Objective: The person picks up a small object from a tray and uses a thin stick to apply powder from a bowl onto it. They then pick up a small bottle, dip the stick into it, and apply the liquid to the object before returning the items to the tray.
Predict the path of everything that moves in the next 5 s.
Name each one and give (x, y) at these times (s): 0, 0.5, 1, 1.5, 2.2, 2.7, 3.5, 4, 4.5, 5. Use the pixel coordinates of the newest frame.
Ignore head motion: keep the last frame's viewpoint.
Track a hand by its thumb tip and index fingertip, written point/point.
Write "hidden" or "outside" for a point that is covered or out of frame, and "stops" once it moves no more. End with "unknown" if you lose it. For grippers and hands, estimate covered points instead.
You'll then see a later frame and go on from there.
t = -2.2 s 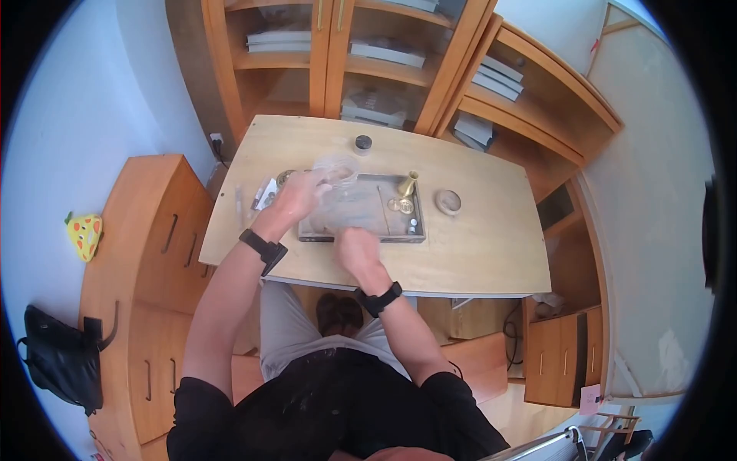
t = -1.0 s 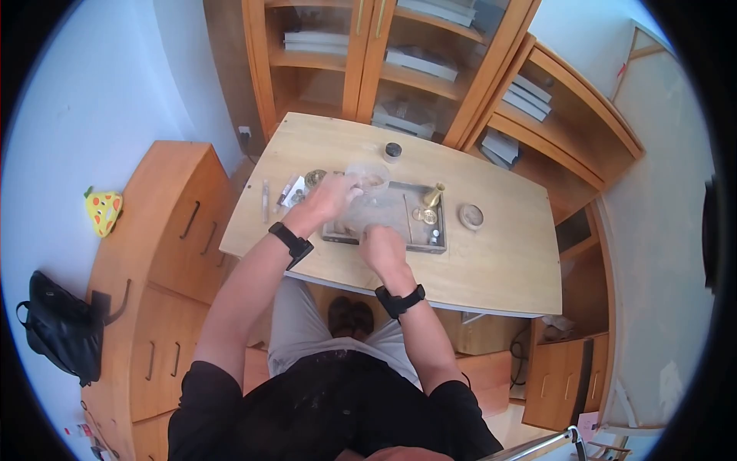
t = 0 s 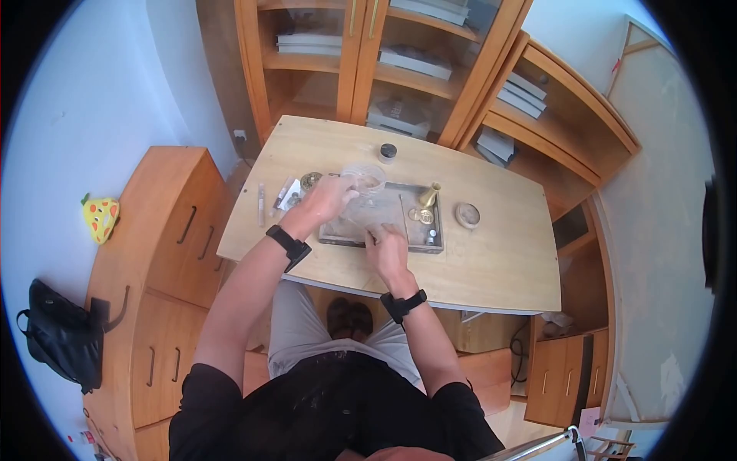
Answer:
clear plastic bowl of powder: (364, 180) (364, 180) (363, 177) (363, 177) (375, 190) (382, 196) stops
small brass-handled brush: (371, 232) (389, 223) (379, 223) (373, 224) (395, 232) (428, 223) (447, 161) (455, 163) (443, 179) (442, 176)
left hand: (355, 194)/(351, 190) (355, 193)/(350, 189) (352, 191)/(349, 186) (351, 191)/(349, 185) (367, 201)/(365, 195) (376, 213)/(378, 202) (313, 229)/(310, 226) stops
right hand: (369, 235)/(370, 233) (389, 226)/(390, 222) (381, 224)/(381, 225) (378, 227)/(379, 224) (407, 237)/(409, 240) (443, 233)/(434, 239) (443, 180)/(442, 182) (444, 176)/(447, 177) (440, 186)/(442, 187) (407, 231)/(415, 235)

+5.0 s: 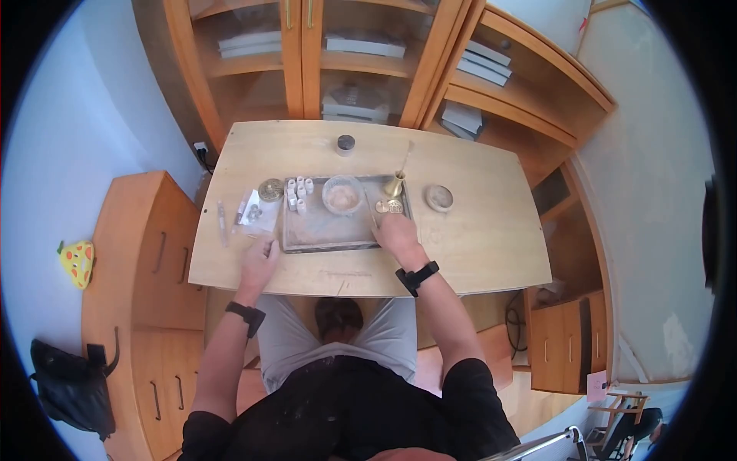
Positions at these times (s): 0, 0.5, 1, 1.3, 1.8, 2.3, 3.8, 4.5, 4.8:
thin brass spatula: (372, 216) (347, 225) (319, 235) (291, 235) (328, 221) (345, 224) (332, 227) (300, 240) (328, 219)
right hand: (376, 227)/(385, 229) (393, 227)/(396, 227) (356, 231)/(359, 229) (330, 230)/(332, 227) (362, 222)/(365, 224) (379, 220)/(382, 223) (369, 223)/(373, 224) (334, 234)/(337, 232) (367, 220)/(370, 225)

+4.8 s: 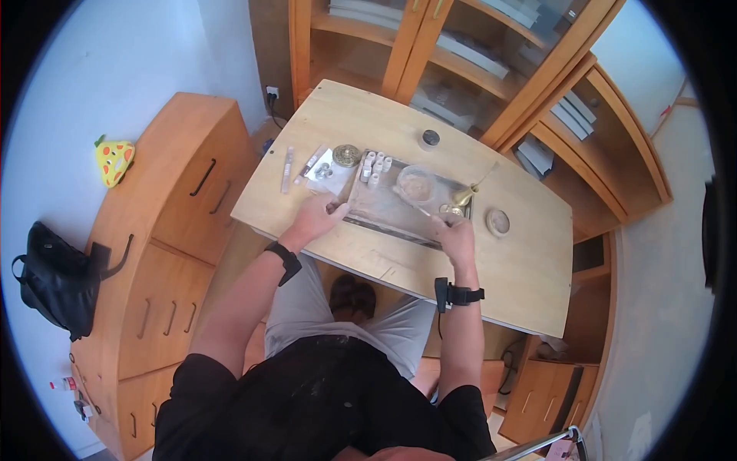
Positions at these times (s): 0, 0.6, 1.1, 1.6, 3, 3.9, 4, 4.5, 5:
thin brass spatula: (416, 204) (397, 221) (387, 216) (419, 211) (408, 219) (430, 202) (431, 206) (386, 211) (404, 205)
right hand: (435, 218)/(435, 223) (419, 224)/(422, 222) (407, 220)/(408, 224) (439, 221)/(439, 228) (430, 224)/(432, 228) (442, 215)/(439, 223) (443, 216)/(441, 225) (399, 215)/(401, 214) (421, 214)/(420, 221)

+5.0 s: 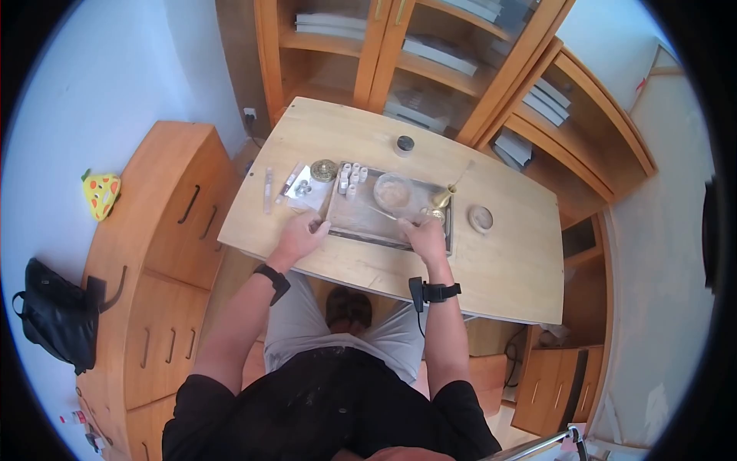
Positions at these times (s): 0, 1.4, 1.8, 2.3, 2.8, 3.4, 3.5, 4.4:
thin brass spatula: (383, 213) (406, 206) (364, 204) (354, 228) (388, 213) (364, 207) (365, 213) (406, 207)
right hand: (401, 220)/(401, 226) (417, 216)/(416, 226) (376, 209)/(382, 207) (374, 227)/(374, 226) (404, 217)/(403, 223) (384, 216)/(388, 212) (380, 219)/(382, 215) (416, 215)/(415, 222)

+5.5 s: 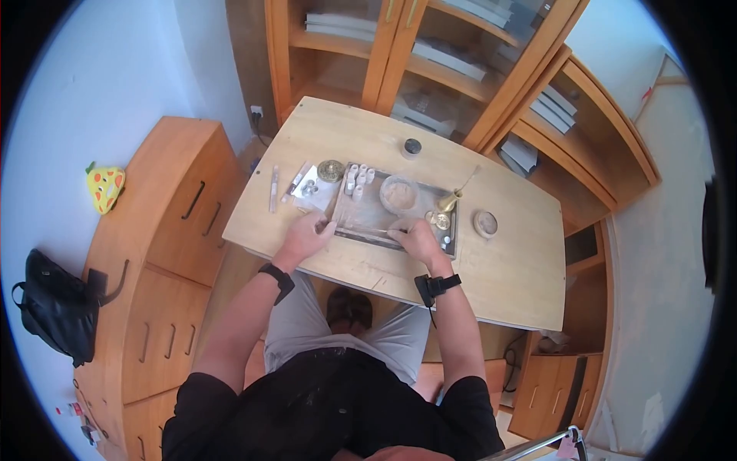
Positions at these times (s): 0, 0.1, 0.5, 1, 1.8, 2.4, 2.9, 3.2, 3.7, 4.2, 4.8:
thin brass spatula: (370, 229) (383, 227) (413, 209) (368, 220) (413, 211) (369, 218) (376, 224) (413, 207) (371, 210) (363, 229) (382, 221)
right hand: (391, 233)/(391, 231) (398, 231)/(398, 232) (424, 222)/(421, 227) (385, 226)/(385, 222) (421, 223)/(419, 226) (388, 227)/(389, 223) (394, 232)/(395, 231) (420, 221)/(418, 223) (381, 217)/(383, 215) (381, 234)/(381, 230) (400, 228)/(399, 229)

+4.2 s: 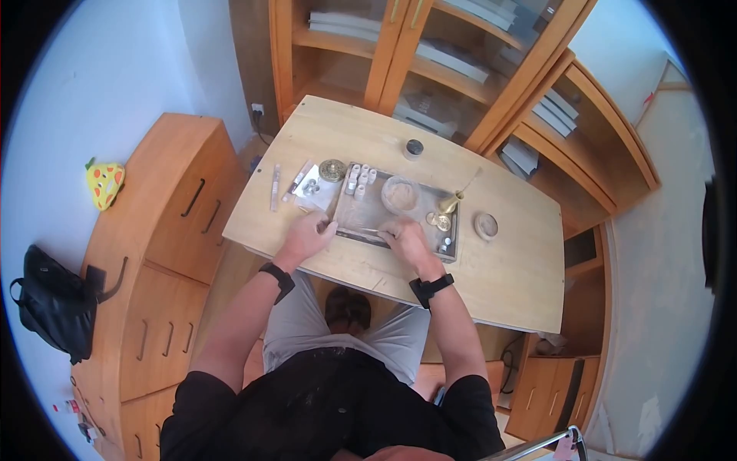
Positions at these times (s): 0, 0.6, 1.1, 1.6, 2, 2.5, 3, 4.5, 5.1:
thin brass spatula: (364, 229) (384, 222) (379, 216) (364, 233) (369, 226) (381, 225) (388, 214) (383, 200) (391, 196)
right hand: (382, 234)/(382, 230) (401, 229)/(400, 230) (399, 227)/(400, 224) (386, 235)/(385, 231) (390, 232)/(391, 228) (401, 232)/(400, 232) (400, 226)/(403, 228) (386, 213)/(391, 218) (394, 216)/(398, 223)

